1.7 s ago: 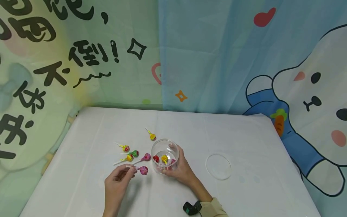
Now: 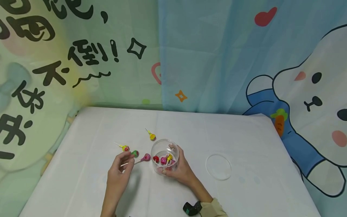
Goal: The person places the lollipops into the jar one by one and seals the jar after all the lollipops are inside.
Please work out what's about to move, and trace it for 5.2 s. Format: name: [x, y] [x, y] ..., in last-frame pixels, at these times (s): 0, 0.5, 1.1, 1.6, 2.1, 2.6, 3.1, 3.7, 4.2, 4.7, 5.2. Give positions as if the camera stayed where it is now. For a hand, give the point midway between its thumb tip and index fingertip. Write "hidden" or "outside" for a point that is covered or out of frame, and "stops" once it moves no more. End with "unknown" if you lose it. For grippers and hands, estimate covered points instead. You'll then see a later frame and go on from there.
yellow lollipop: [151, 136] [151, 136] [151, 136] [151, 136] [151, 136] [151, 136] [151, 136] [149, 138] [151, 138] [148, 143] [155, 150]
left hand: [142, 153] [139, 157] [137, 161] [135, 166] [133, 170] [137, 154] [150, 132] [155, 134] [156, 137] [154, 138] [156, 146]

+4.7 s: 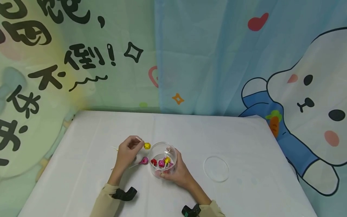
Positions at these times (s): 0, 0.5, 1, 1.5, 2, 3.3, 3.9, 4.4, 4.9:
yellow lollipop: [146, 145] [153, 152] [164, 162] stops
left hand: [151, 141] [154, 149] [157, 146] [138, 157] [128, 166] [122, 165] [124, 161] [127, 163] [126, 160]

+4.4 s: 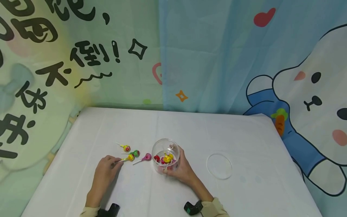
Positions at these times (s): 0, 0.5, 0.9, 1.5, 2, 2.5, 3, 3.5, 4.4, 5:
yellow lollipop: [129, 158] [128, 157] [132, 157] [148, 153] [160, 157] stops
left hand: [131, 160] [130, 156] [134, 155] [148, 151] [157, 148] [139, 154] [136, 160] [146, 161] [142, 159] [145, 159]

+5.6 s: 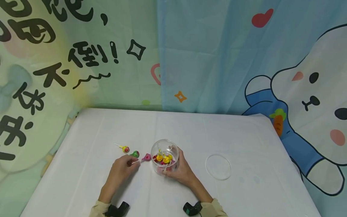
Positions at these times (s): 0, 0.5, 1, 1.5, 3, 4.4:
pink lollipop: [146, 158] [144, 158] [145, 152] [149, 150] [173, 158] [173, 158]
left hand: [147, 161] [147, 155] [146, 149] [154, 148] [127, 144] [131, 149]

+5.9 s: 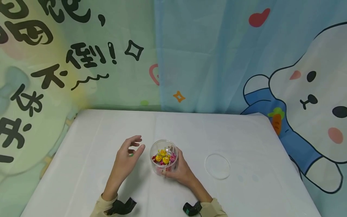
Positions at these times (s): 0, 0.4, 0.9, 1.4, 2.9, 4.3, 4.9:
green lollipop: [134, 155] [134, 155] [134, 155] [134, 155] [134, 155] [147, 150] [159, 154]
left hand: [151, 140] [137, 138] [135, 141] [134, 145] [136, 155] [148, 146] [154, 142]

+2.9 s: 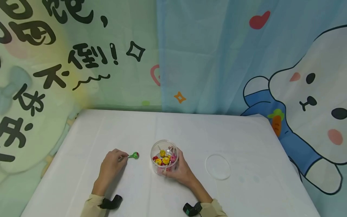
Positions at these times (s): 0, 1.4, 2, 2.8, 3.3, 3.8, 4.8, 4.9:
green lollipop: [134, 156] [148, 150] [160, 154] stops
left hand: [137, 155] [149, 146] [155, 142] [152, 151] [153, 159] [163, 158] [168, 158] [167, 158]
right hand: [175, 156] [175, 156] [174, 156] [175, 156] [182, 156] [203, 158] [226, 164] [225, 163]

